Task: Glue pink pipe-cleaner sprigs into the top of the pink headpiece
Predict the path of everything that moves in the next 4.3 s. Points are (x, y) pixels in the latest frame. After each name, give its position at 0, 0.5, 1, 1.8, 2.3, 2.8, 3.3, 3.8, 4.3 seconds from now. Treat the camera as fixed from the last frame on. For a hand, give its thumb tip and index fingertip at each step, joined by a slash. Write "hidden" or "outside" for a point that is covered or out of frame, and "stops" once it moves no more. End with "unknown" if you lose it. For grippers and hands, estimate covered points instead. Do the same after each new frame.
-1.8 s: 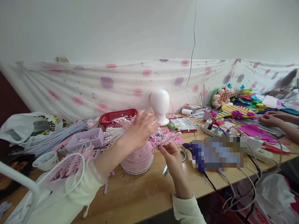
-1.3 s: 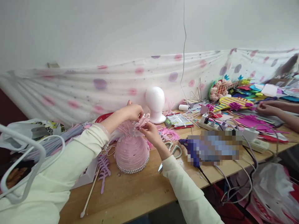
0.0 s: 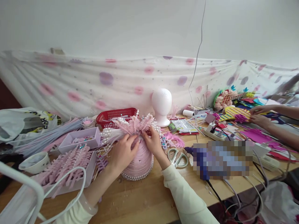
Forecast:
pink pipe-cleaner sprig: (147, 124) (148, 123) (152, 123) (148, 125) (154, 125) (150, 132) (149, 134) (151, 138) (150, 143)
left hand: (136, 140)/(137, 135) (138, 140)/(140, 144) (140, 140)/(142, 138) (136, 145)/(140, 141) (141, 140)/(143, 144) (137, 142)/(136, 150) (138, 144)/(137, 152) (137, 142)/(140, 145) (137, 141)/(139, 146)
right hand: (143, 132)/(142, 131) (143, 132)/(145, 132) (148, 132)/(149, 132) (144, 133)/(144, 133) (147, 132)/(149, 131) (142, 138)/(144, 137) (142, 139)/(141, 139) stops

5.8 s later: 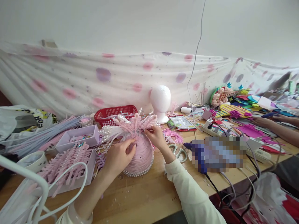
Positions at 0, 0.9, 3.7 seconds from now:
pink pipe-cleaner sprig: (149, 123) (145, 124) (123, 192)
blue hot glue gun: (198, 154) (198, 154) (181, 214)
left hand: (133, 145)/(135, 141) (137, 144)/(137, 135) (120, 196)/(117, 189)
right hand: (143, 131)/(141, 130) (141, 130)/(140, 130) (172, 222)/outside

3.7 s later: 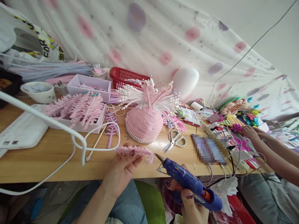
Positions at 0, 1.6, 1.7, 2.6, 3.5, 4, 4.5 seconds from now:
blue hot glue gun: (188, 182) hidden hidden (176, 195) (181, 196) (189, 193) (191, 189)
left hand: (133, 152)/(128, 146) (135, 152)/(129, 148) (136, 152)/(129, 148) (139, 152)/(131, 149) (140, 153)/(132, 150) (138, 153)/(132, 148) (137, 154)/(131, 149)

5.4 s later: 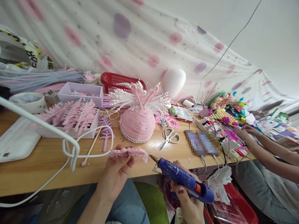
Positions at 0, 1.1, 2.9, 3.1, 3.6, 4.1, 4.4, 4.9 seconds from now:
pink pipe-cleaner sprig: (128, 152) (132, 154) hidden (146, 146) (185, 125) (187, 124) (179, 109) (165, 101)
blue hot glue gun: (183, 179) (185, 188) (191, 139) stops
left hand: (128, 154)/(122, 149) (135, 156)/(126, 151) unknown
right hand: (175, 185)/(175, 171) (176, 194)/(170, 189) (191, 138)/(192, 143) (194, 151)/(198, 142) (184, 124)/(182, 123) (201, 118)/(188, 120) (188, 107)/(178, 106) (162, 101)/(164, 100)

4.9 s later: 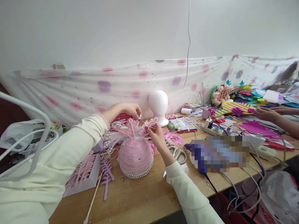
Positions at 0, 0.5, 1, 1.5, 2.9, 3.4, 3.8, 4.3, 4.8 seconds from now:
pink pipe-cleaner sprig: (149, 124) (147, 123) (144, 125) stops
left hand: (137, 120)/(139, 121) (140, 120)/(140, 122) (140, 120)/(140, 121) (133, 117)/(133, 113) (142, 147)/(139, 140) (142, 148)/(139, 140) (142, 148)/(138, 140) (138, 151)/(137, 151) (135, 152)/(138, 153)
right hand: (145, 126)/(149, 124) (143, 127)/(146, 124) (140, 132)/(142, 126) (142, 131)/(141, 127) (142, 133)/(143, 126) (141, 133)/(144, 125) (143, 132)/(150, 123) (147, 134)/(139, 139) (141, 134)/(137, 140)

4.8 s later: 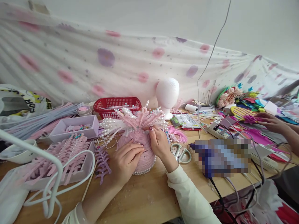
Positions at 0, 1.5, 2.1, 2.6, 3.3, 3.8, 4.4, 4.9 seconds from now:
left hand: (142, 149)/(145, 150) (143, 157)/(144, 151) (151, 171)/(156, 183) (131, 166)/(134, 185) (131, 179)/(139, 179) (128, 184)/(135, 183) (126, 190)/(133, 185) (116, 178)/(123, 174)
right hand: (150, 128)/(142, 133) (175, 145)/(168, 145) (184, 171)/(156, 167) (177, 164)/(150, 167) (169, 183)/(144, 172) (173, 175)/(141, 176) (161, 218)/(134, 179) (176, 189)/(181, 184)

